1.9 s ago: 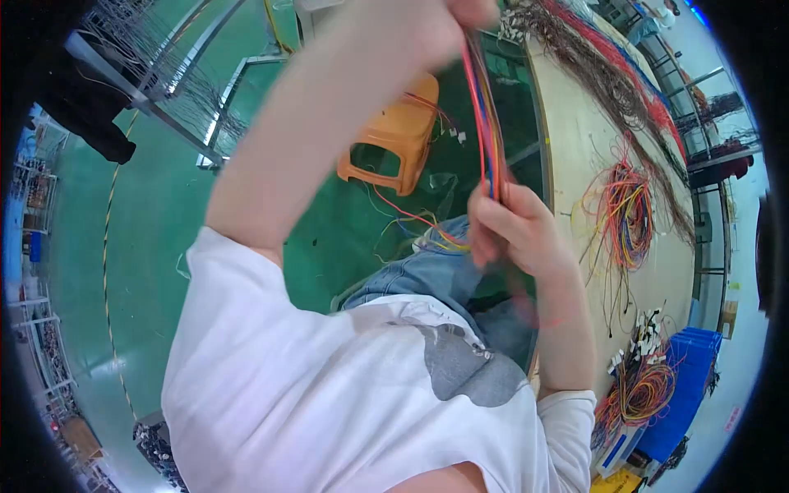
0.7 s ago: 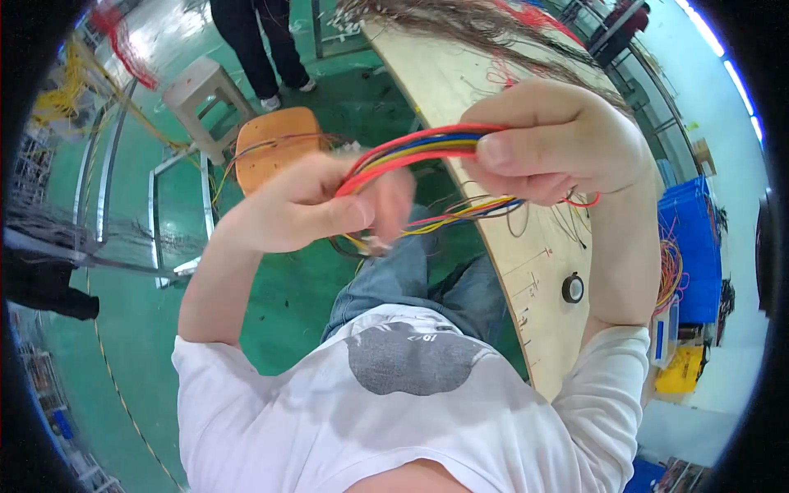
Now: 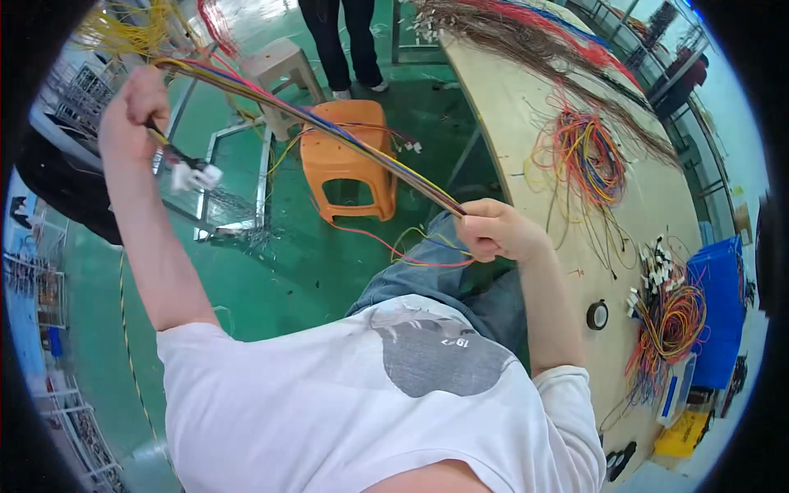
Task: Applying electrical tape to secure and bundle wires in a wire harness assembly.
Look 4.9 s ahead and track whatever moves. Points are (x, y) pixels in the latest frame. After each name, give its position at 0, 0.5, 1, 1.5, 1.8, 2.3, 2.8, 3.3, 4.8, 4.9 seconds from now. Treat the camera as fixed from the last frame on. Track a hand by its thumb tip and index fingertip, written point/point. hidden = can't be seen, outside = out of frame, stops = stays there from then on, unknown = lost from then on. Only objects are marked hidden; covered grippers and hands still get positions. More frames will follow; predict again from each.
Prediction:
multicolored wire harness with several white connectors: (327, 126) (381, 64) (395, 121) (426, 126) (350, 100) (274, 109) (393, 164) (409, 132) (315, 124) (380, 157)
left hand: (133, 71)/(124, 89) (89, 80)/(84, 92) (254, 49)/(264, 63) (331, 106)/(327, 142) (263, 104)/(264, 119) (191, 109)/(193, 118) (383, 123)/(387, 147) (391, 109)/(382, 142) (329, 67)/(340, 84) (404, 107)/(404, 124)
right hand: (458, 223)/(475, 237) (584, 182)/(597, 208) (514, 193)/(517, 203) (527, 160)/(539, 189) (527, 173)/(524, 189) (538, 191)/(539, 205) (404, 134)/(424, 152) (452, 153)/(461, 155) (462, 187)/(466, 201) (396, 136)/(405, 152)

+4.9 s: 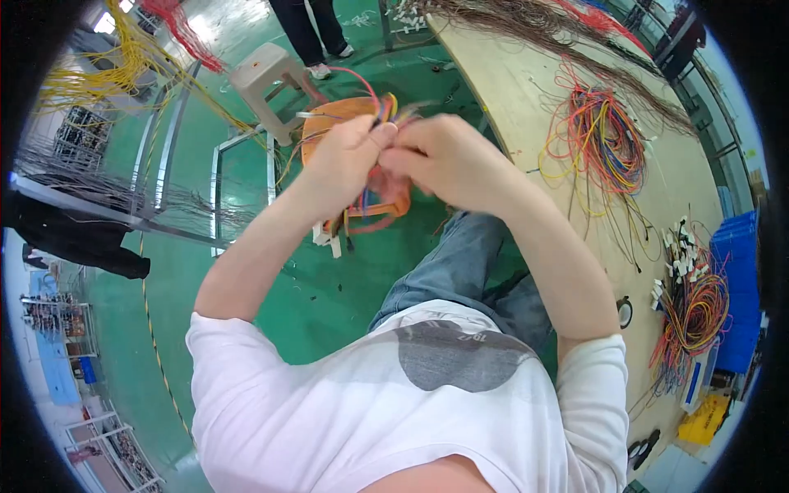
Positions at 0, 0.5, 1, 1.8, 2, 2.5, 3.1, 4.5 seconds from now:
multicolored wire harness with several white connectors: (376, 185) (378, 145) (291, 166) (512, 185) (508, 136) (515, 131) (530, 117) (554, 171)
left hand: (394, 125)/(398, 140) (280, 126)/(274, 160) (286, 114)/(310, 126) (504, 187)/(504, 160) (510, 75)/(497, 95) (513, 79)/(506, 98) (505, 124)/(513, 96) (548, 185)/(556, 154)
right hand: (389, 160)/(404, 173) (563, 150)/(572, 175) (438, 208)/(441, 215) (509, 158)/(516, 171) (583, 105)/(575, 104) (523, 147)/(524, 120) (524, 229)/(531, 213) (577, 177)/(599, 159)

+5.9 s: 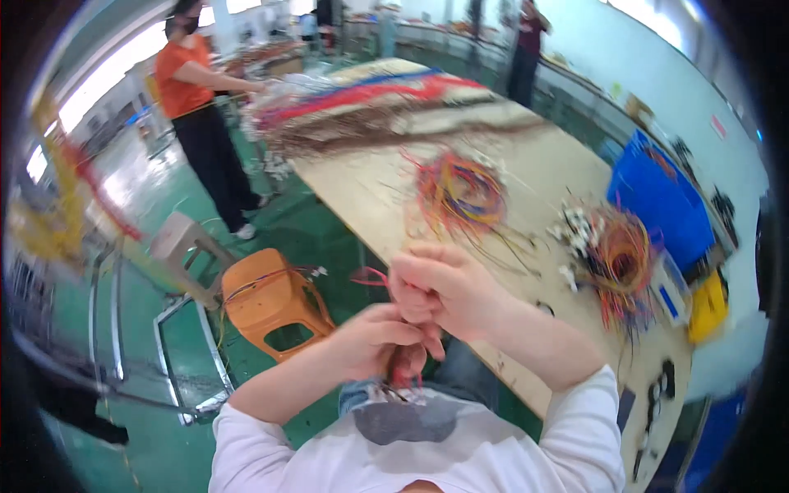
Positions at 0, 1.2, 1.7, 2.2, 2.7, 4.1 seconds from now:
multicolored wire harness with several white connectors: (403, 351) (621, 250) hidden hidden hidden hidden
multicolored wire harness with white plug: (269, 276) hidden hidden hidden hidden (311, 316)
left hand: (422, 331)/(433, 334) (614, 307)/(615, 282) (602, 284)/(623, 240) (603, 258)/(628, 250) (620, 278)/(628, 271) (307, 325)/(311, 341)
right hand: (399, 262)/(413, 290) (565, 345)/(570, 341) (563, 347)/(566, 344) (563, 347)/(566, 344) (565, 352)/(565, 350) (568, 331)/(571, 323)

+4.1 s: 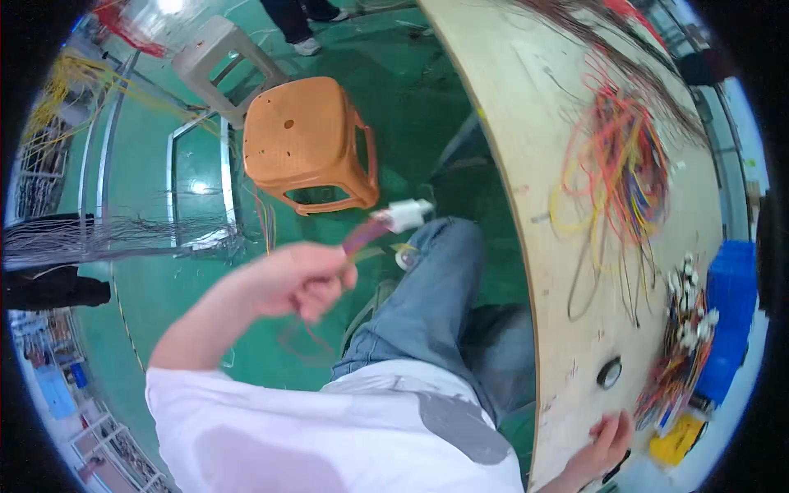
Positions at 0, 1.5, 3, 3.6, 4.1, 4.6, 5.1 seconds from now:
multicolored wire harness with white plug: (357, 240) hidden (448, 334) (567, 377) (571, 382) (565, 384) (564, 383)
black electrical tape roll: (609, 372) (609, 372) (609, 372) (583, 415) (577, 420) (564, 422) (561, 423)
right hand: (617, 418)/(623, 409) (555, 460)/(567, 443) (583, 378)/(600, 374) (574, 432)/(581, 421) (560, 425)/(571, 411) (564, 397)/(553, 406) (562, 398)/(551, 407)

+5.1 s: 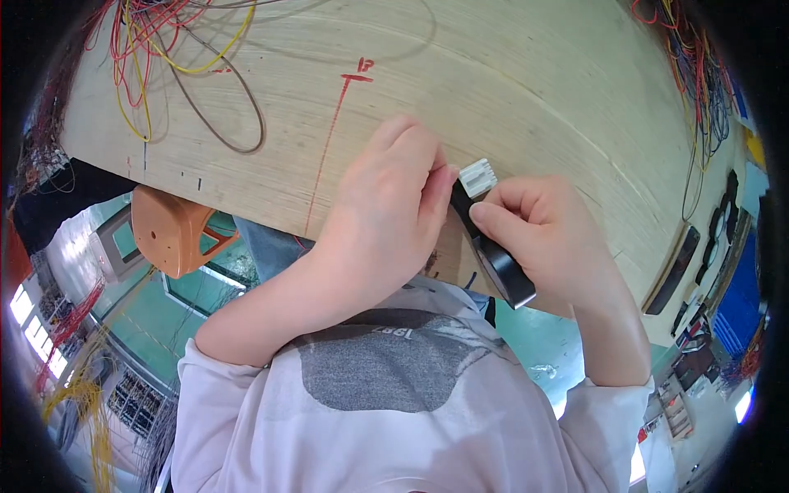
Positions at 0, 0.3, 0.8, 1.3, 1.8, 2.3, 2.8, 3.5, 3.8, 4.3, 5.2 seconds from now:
multicolored wire harness with white plug: (464, 187) (467, 187) (471, 189) (469, 190) (471, 187) (464, 188) (414, 245) (379, 271) (390, 269) (378, 269) (368, 322)
black electrical tape roll: (505, 274) (503, 274) (497, 272) (495, 272) (493, 269) (491, 267) (455, 246) (372, 258) (369, 230) (376, 211) (344, 234)
left hand: (443, 178)/(430, 175) (447, 176)/(435, 171) (452, 167)/(440, 163) (454, 175)/(446, 170) (453, 162)/(443, 163) (447, 164)/(429, 165) (413, 198)/(399, 206) (368, 212)/(358, 190) (417, 260)/(381, 233) (413, 278)/(363, 138) (361, 256)/(402, 189)
right hand: (487, 213)/(492, 236) (487, 209)/(494, 233) (493, 208)/(497, 230) (488, 204)/(494, 223) (491, 200)/(496, 222) (492, 207)/(488, 222) (470, 209)/(471, 168) (419, 232)/(417, 219) (399, 235)/(403, 214) (410, 302)/(410, 268) (418, 342)/(419, 321)

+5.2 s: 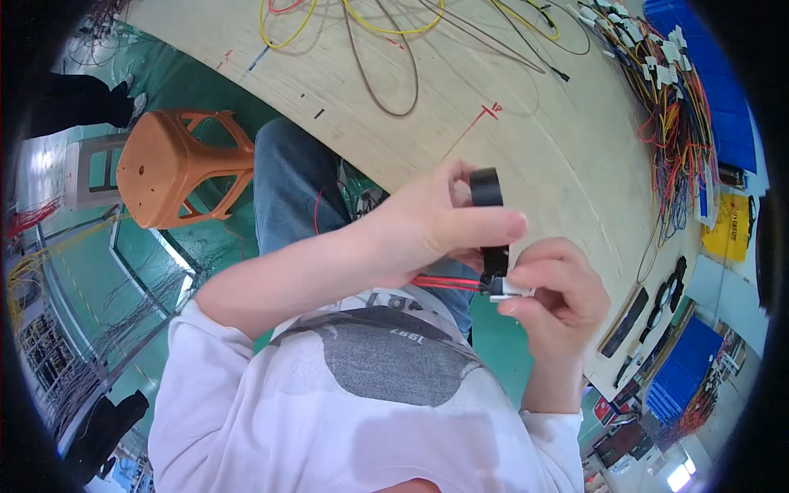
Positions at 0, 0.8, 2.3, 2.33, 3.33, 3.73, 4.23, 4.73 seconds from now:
multicolored wire harness with white plug: (462, 285) (500, 263) (477, 226) (474, 226) (489, 247) (473, 235) (509, 255) (467, 273)
black electrical tape roll: (487, 203) (429, 337) (490, 182) (488, 180) (495, 297) (493, 193) (468, 285) (490, 233)
left hand: (519, 213)/(511, 194) (428, 385)/(474, 286) (472, 239)/(478, 171) (472, 237)/(469, 151) (501, 284)/(490, 244) (494, 257)/(489, 167) (480, 265)/(499, 238) (479, 286)/(489, 219)
right hand: (501, 305)/(521, 277) (511, 267)/(507, 244) (523, 231)/(523, 210) (525, 233)/(526, 213) (540, 235)/(541, 212) (533, 237)/(537, 219) (538, 241)/(541, 233) (503, 268)/(519, 246)

